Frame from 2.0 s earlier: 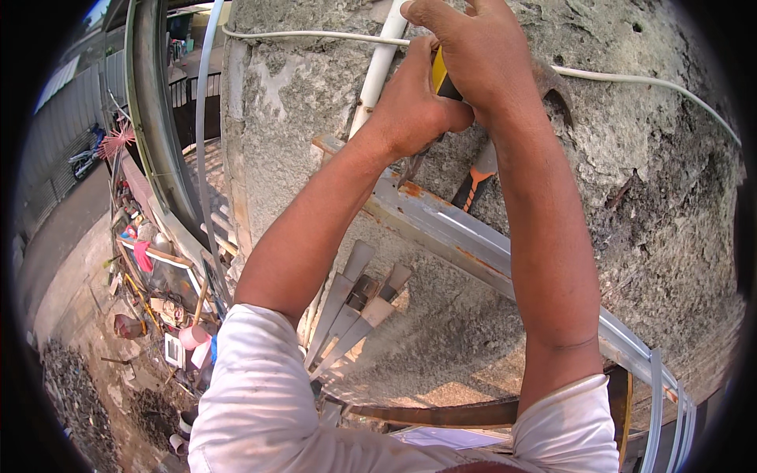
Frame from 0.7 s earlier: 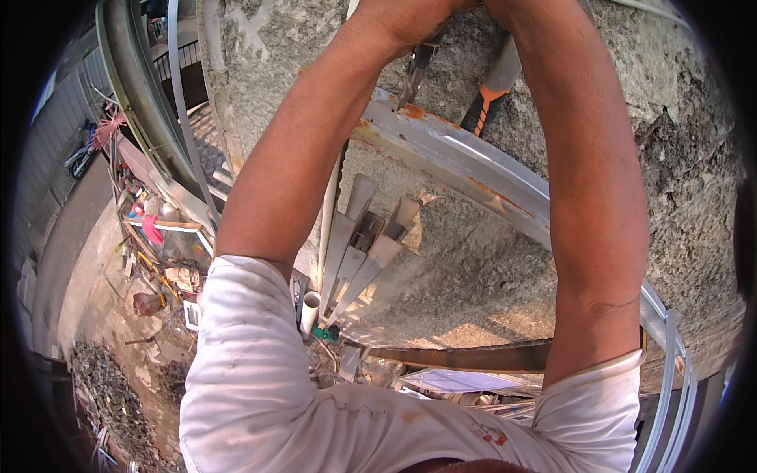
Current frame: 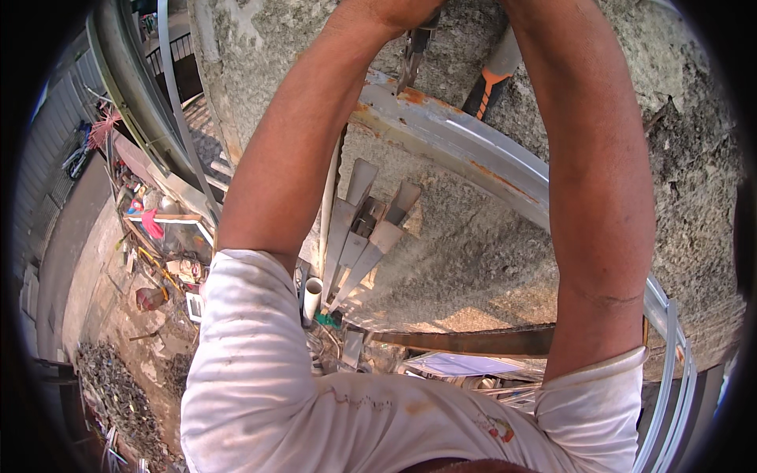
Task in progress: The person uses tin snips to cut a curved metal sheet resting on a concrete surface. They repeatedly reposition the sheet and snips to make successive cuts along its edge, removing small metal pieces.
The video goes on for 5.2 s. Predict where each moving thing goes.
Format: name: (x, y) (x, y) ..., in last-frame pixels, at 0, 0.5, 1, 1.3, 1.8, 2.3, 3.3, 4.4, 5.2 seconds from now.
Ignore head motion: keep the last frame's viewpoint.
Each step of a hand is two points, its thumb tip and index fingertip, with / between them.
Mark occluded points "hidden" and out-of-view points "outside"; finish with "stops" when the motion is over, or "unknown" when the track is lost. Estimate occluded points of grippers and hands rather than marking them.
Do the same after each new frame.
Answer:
yellow and black tin snips: (420, 35) (418, 41) (415, 44) (417, 37) outside (411, 2) (415, 16) outside (425, 0)

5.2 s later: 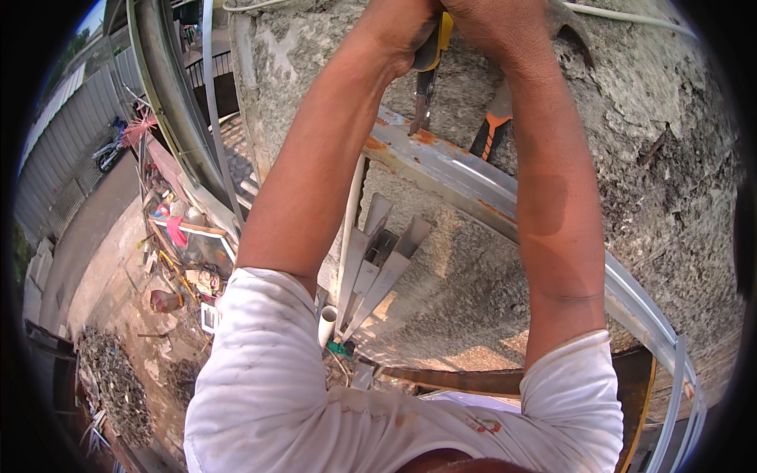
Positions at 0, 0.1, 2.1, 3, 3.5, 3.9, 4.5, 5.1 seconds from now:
yellow and black tin snips: (433, 50) (432, 49) (447, 64) (386, 127) (409, 95) (413, 103) (434, 89) (408, 95)
left hand: outside outside outside (357, 9)/outside (421, 22)/outside (431, 21)/outside outside (488, 27)/outside

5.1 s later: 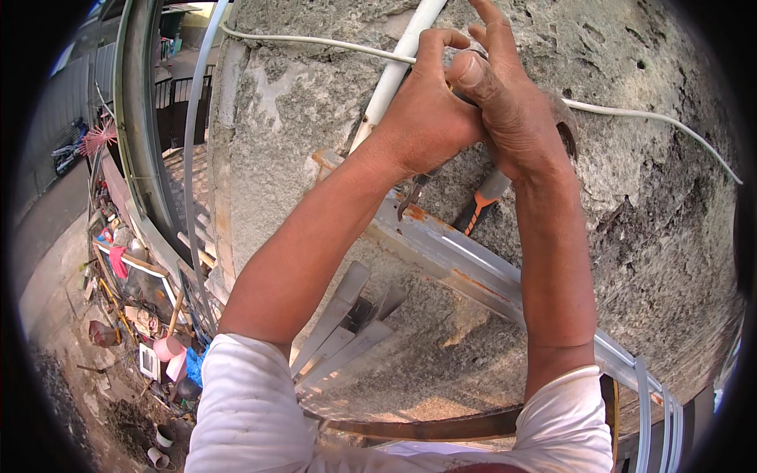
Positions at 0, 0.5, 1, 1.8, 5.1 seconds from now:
yellow and black tin snips: (422, 177) (444, 134) (449, 124) (446, 134) (424, 179)
left hand: (498, 119)/(464, 41) (470, 94)/(431, 27) (484, 96)/(457, 42) (474, 17)/(462, 35) (518, 65)/(485, 91)
right hand: (415, 41)/outside (407, 64)/(449, 17) (605, 156)/(637, 127) (628, 321)/(646, 314) (633, 317)/(654, 307)

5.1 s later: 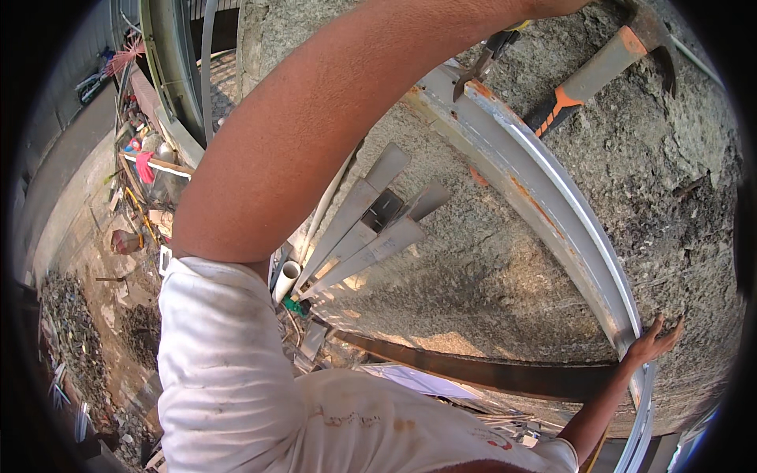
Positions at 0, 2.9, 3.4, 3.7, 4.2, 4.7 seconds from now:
yellow and black tin snips: (503, 39) (518, 8) (521, 31) (453, 131) (342, 294) (540, 348)

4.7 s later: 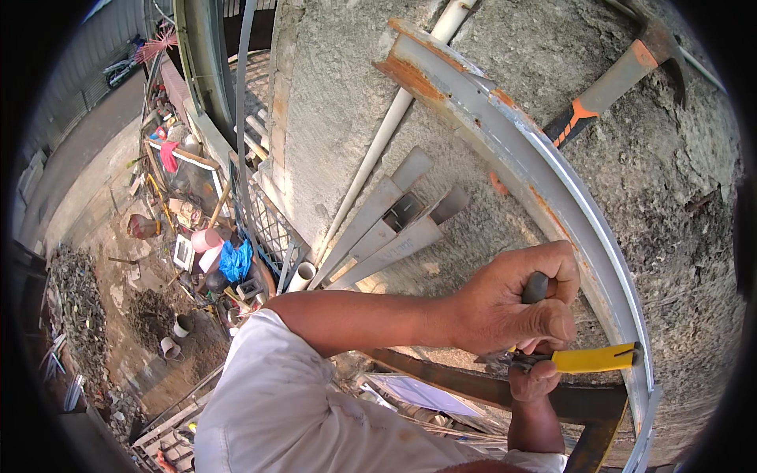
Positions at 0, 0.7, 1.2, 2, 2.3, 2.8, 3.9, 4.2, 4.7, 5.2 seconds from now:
yellow and black tin snips: (548, 355) (686, 176) (680, 170) (668, 167) (669, 167) (669, 164) (672, 175) (682, 181) (688, 185) (684, 189)
left hand: (548, 343)/(556, 301) (413, 15)/(413, 28) (415, 17)/(411, 32) (396, 7)/(381, 7) (389, 15)/(394, 31) (383, 19)/(379, 30) (442, 51)/(431, 42) (451, 50)/(438, 45) (461, 52)/(435, 56) (448, 53)/(436, 54)
right hand: (547, 375)/(529, 331) (716, 185)/(684, 149) (705, 175)/(674, 143) (694, 163)/(663, 138) (694, 163)/(662, 137) (692, 159)/(660, 133) (695, 167)/(664, 136) (703, 175)/(670, 143) (709, 186)/(677, 150) (706, 186)/(675, 151)

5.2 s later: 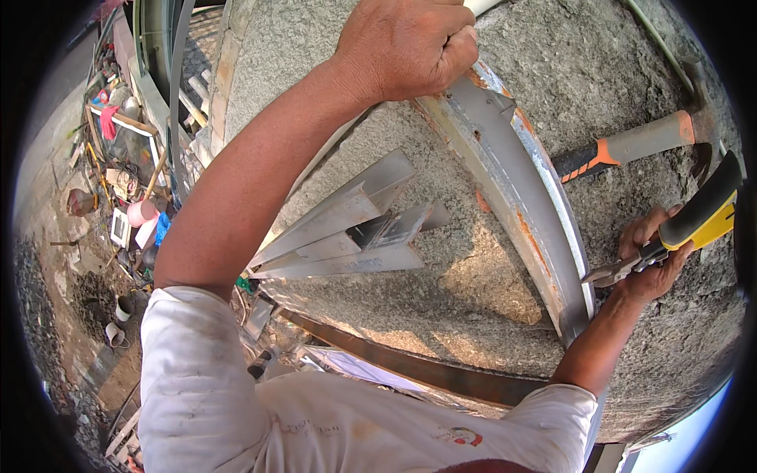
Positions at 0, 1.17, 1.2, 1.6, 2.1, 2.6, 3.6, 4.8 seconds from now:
yellow and black tin snips: (668, 242) (665, 244) (664, 244) (664, 246) (666, 246) (649, 242) (655, 241) (647, 240)
left hand: (466, 41)/(447, 38) (472, 31)/(458, 31) (474, 30)/(462, 29) (472, 35)/(456, 34) (469, 37)/(455, 37) (451, 30)/(452, 33) (455, 41)/(445, 39) (459, 33)/(452, 36)
right hand: (690, 248)/(669, 206) (689, 246)/(661, 210) (689, 246)/(660, 211) (689, 248)/(661, 214) (687, 248)/(665, 209) (678, 240)/(655, 203) (681, 240)/(657, 196) (680, 234)/(653, 195)

